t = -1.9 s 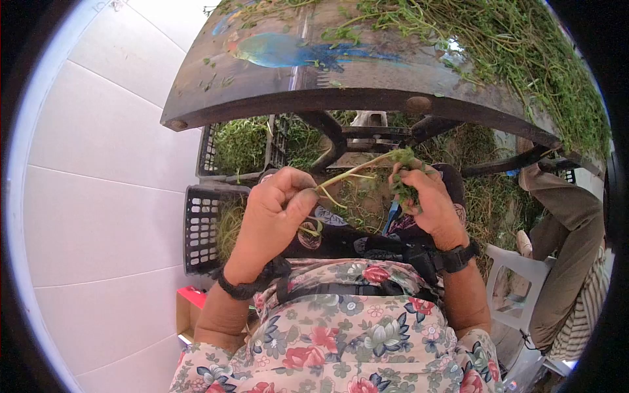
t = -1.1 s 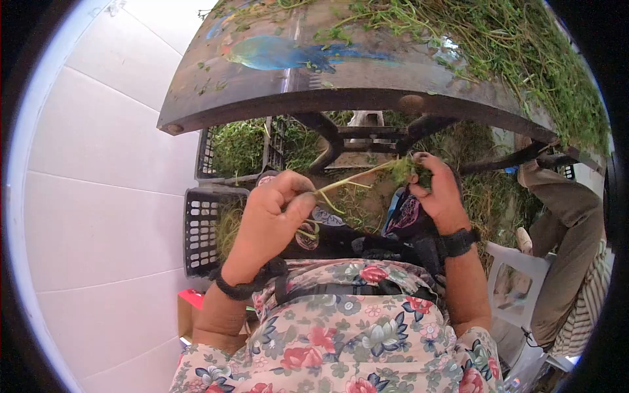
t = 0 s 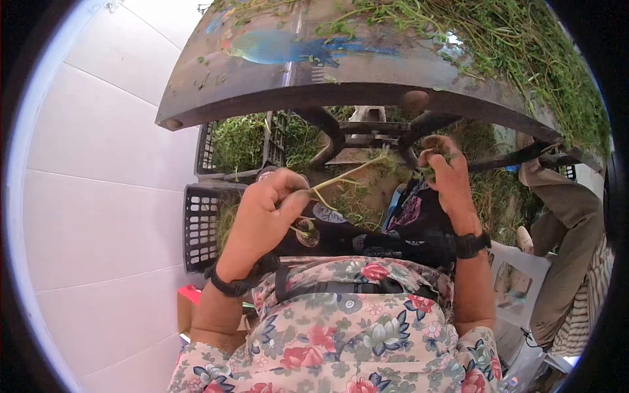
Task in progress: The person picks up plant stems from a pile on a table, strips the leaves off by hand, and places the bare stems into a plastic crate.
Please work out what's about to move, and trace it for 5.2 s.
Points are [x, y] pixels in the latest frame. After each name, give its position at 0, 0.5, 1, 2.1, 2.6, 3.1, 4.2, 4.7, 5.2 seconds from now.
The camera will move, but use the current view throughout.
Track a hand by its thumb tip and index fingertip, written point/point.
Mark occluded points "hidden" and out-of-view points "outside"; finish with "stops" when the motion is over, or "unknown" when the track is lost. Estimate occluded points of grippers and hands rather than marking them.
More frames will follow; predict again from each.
branched purslane stem: [332, 181] [330, 185] [332, 183] [234, 176] [210, 176] [270, 183] [313, 183] [305, 216] [212, 225]
handful of green leaves: [432, 162] [396, 184] [392, 190] [462, 161] [421, 167] [355, 196] [390, 189] [371, 206] [394, 195]
left hand: [305, 198]/[304, 192] [299, 199]/[300, 193] [303, 195]/[304, 192] [227, 175]/[239, 176] [190, 178]/[196, 171] [239, 185]/[246, 183] [316, 243]/[326, 232] [316, 222]/[317, 199] [206, 212]/[198, 192]
right hand: [428, 155]/[421, 152] [390, 186]/[384, 171] [378, 193]/[376, 179] [466, 147]/[458, 146] [427, 150]/[419, 151] [345, 184]/[342, 178] [384, 159]/[379, 159] [357, 182]/[352, 181] [385, 166]/[377, 166]

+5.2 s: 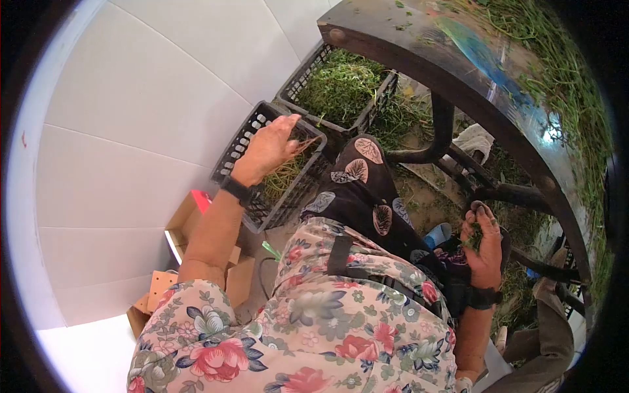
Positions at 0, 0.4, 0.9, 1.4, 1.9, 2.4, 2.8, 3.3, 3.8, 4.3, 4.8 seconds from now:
handful of green leaves: [475, 237] [470, 220] [402, 159] hidden hidden hidden hidden hidden hidden hidden hidden
left hand: [297, 139]/[301, 115] [465, 188]/[473, 198] [414, 148]/[424, 157] [343, 123]/[354, 127] [405, 124]/[416, 135] [549, 96]/[550, 108] [558, 115]/[555, 120] [559, 116]/[556, 117] [557, 118]/[556, 118] [560, 119]/[556, 119] [561, 87]/[552, 87]
right hand: [484, 210]/[477, 205] [482, 194]/[479, 186] [447, 186]/[448, 170] [516, 207]/[515, 196] [588, 192]/[586, 189] [586, 190]/[584, 186] unknown

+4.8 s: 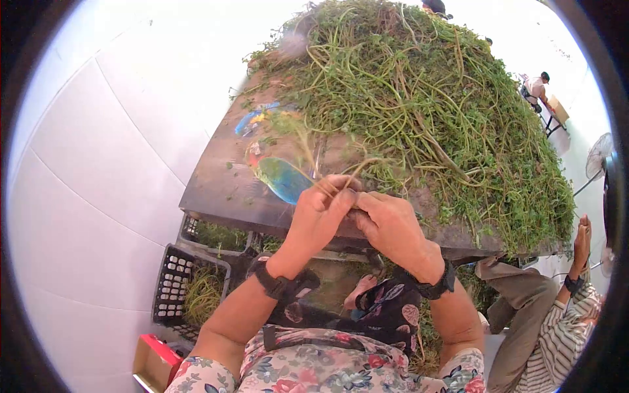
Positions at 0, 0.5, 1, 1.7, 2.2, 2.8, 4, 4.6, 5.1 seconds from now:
branched purslane stem: [319, 175] [322, 185] [325, 192] [335, 187] [323, 174] [318, 170] [332, 212] [329, 219] [337, 227]
left hand: [352, 190]/[355, 182] [311, 165]/[329, 174] [323, 171]/[337, 179] [341, 187]/[349, 185] [321, 173]/[334, 182] [319, 171]/[333, 183] [324, 227]/[329, 220] [319, 237]/[318, 235] [321, 248]/[330, 239]
right hand: [360, 213]/[357, 197] [411, 216]/[410, 204] [381, 227]/[378, 217] [374, 206]/[365, 206] [370, 207]/[355, 206] [364, 213]/[351, 219] [344, 238]/[336, 231] [337, 250]/[335, 238] [357, 254]/[351, 251]

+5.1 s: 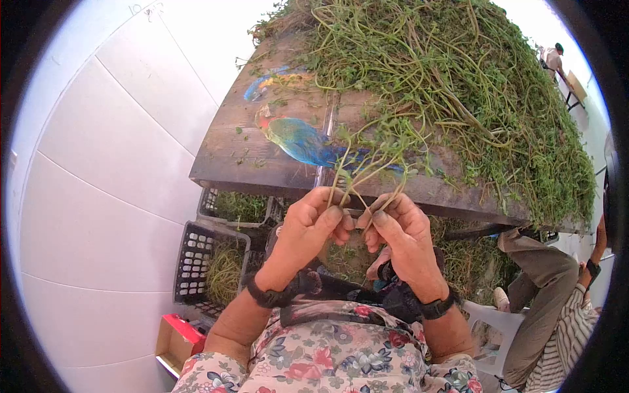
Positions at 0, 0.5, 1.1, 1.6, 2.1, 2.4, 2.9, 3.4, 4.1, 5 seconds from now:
branched purslane stem: [354, 185] [354, 209] [348, 201] [349, 220] [348, 247] [343, 249] [352, 256] [359, 265] [361, 262] [352, 247]
left hand: [338, 208]/[347, 199] [350, 220]/[351, 210] [339, 219]/[341, 216] [346, 241]/[351, 229] [342, 267]/[334, 263] [335, 260]/[335, 255] [337, 266]/[336, 260] [343, 270]/[342, 265] [345, 263]/[342, 260] [340, 256]/[339, 250]
right hand: [376, 213]/[370, 211] [343, 241]/[341, 237] [338, 280]/[340, 273] [358, 237]/[358, 222] [359, 260]/[354, 250] [385, 242]/[377, 239] [374, 247]/[365, 242] [391, 230]/[387, 225] [386, 246]/[382, 236] [381, 249]/[378, 245]

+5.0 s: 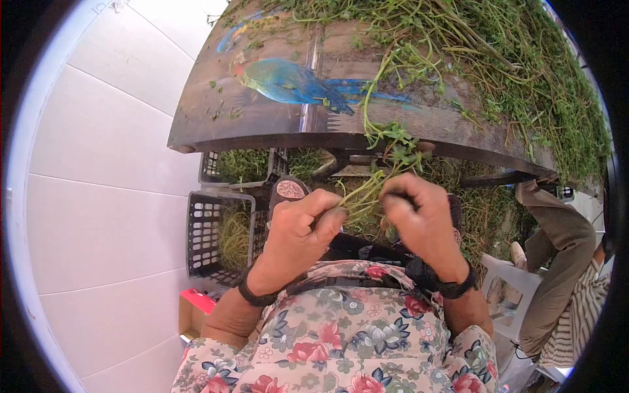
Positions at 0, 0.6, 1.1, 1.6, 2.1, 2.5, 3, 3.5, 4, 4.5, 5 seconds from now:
branched purslane stem: [354, 199] [344, 192] [318, 164] [334, 175] [329, 173] [334, 180] [321, 178] [341, 191] [344, 202] [335, 183] [334, 189]
handful of green leaves: hidden hidden hidden hidden hidden hidden [428, 192] [411, 192] [406, 192] [373, 213] [415, 202]
left hand: [339, 212]/[338, 205] [344, 210]/[339, 200] [324, 202]/[317, 178] [335, 204]/[331, 188] [342, 194]/[337, 187] [345, 201]/[335, 195] [327, 201]/[321, 200] [348, 213]/[339, 207] [346, 218]/[335, 213] [347, 199]/[337, 201] [334, 215]/[333, 218]
right hand: [391, 201]/[386, 195] [366, 219]/[366, 202] [386, 214]/[375, 193] [363, 189]/[350, 180] [370, 191]/[362, 187] [374, 195]/[368, 182] [413, 207]/[403, 189] [384, 208]/[380, 194] [397, 193]/[393, 180] [362, 224]/[351, 217] [407, 196]/[388, 189]

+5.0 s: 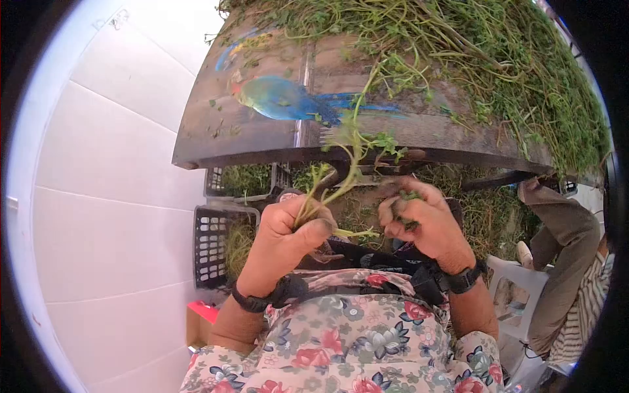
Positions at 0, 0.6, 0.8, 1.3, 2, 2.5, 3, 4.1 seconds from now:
branched purslane stem: [327, 199] [349, 223] [347, 219] [347, 221] [216, 208] [186, 226] hidden hidden
handful of green leaves: [407, 208] [400, 199] [429, 201] [394, 220] [423, 197] [404, 210] [337, 204] hidden
left hand: [328, 223]/[328, 226] [339, 231]/[339, 232] [337, 229]/[333, 231] [340, 231]/[334, 231] [212, 201]/[225, 209] [191, 227]/[191, 231] [284, 202]/[304, 202] [258, 184]/[274, 188]
right hand: [399, 202]/[381, 197] [386, 202]/[381, 190] [409, 208]/[402, 192] [390, 224]/[383, 209] [424, 185]/[419, 182] [405, 194]/[401, 195] [330, 208]/[330, 201] [460, 172]/[452, 175]

